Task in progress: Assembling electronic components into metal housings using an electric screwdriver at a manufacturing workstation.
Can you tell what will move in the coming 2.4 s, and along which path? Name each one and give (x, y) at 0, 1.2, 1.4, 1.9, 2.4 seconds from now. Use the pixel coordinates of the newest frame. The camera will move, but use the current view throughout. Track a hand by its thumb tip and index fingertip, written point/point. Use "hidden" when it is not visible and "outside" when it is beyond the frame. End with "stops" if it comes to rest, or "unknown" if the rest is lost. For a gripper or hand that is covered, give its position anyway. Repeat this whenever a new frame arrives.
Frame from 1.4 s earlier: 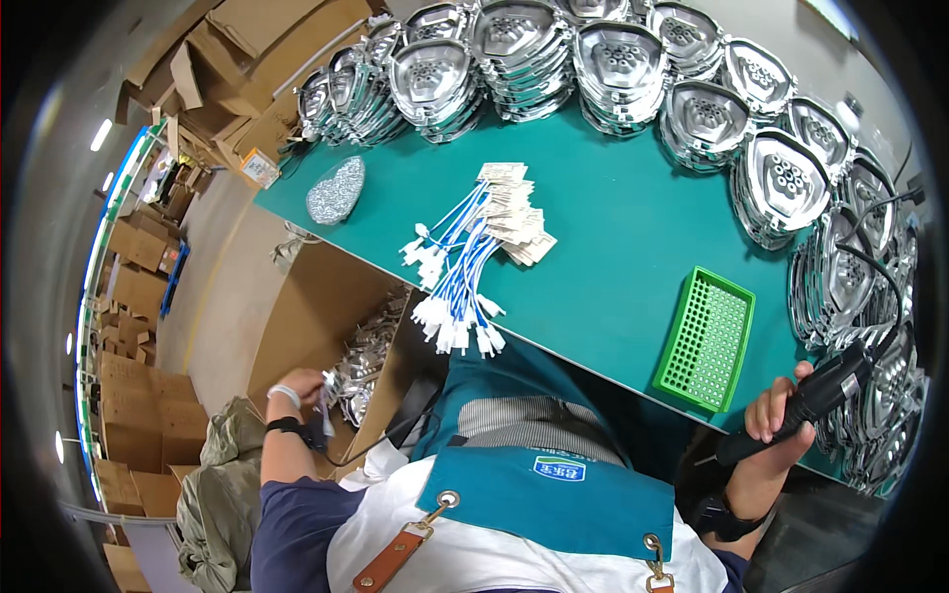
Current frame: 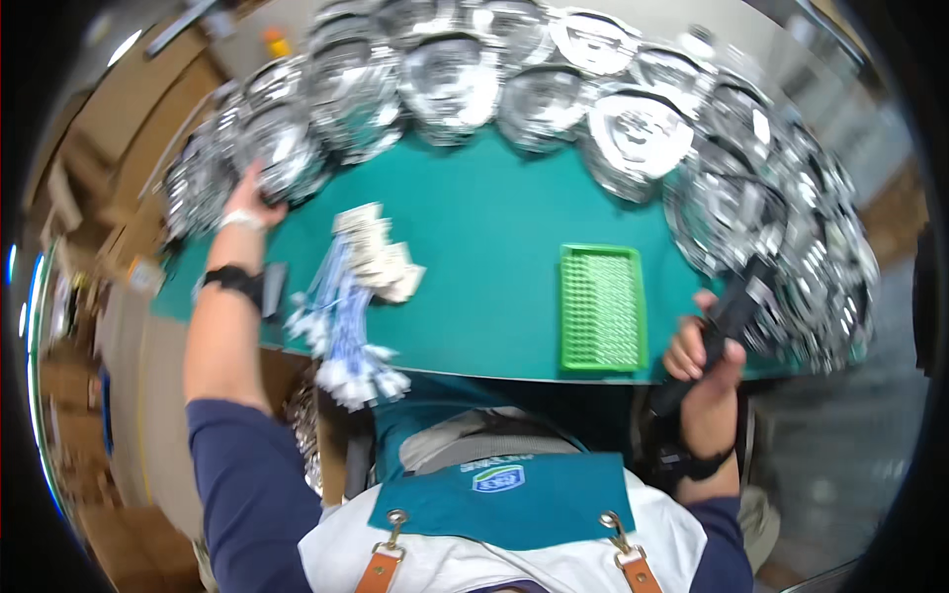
black electric screwdriver: (716, 332) (798, 398) (794, 390) (787, 391) (784, 433)
stack of shiny metal housings: (727, 216) (727, 216) (720, 224) (712, 226) (690, 255)
left hand: (261, 157)/(271, 165) (754, 293)/(724, 281) (755, 259)/(723, 247) (771, 285)/(740, 262) (741, 317)/(732, 302)
right hand: (741, 352)/(704, 300) (797, 396)/(809, 360) (787, 386)/(803, 355) (778, 394)/(793, 356) (769, 449)/(789, 396)

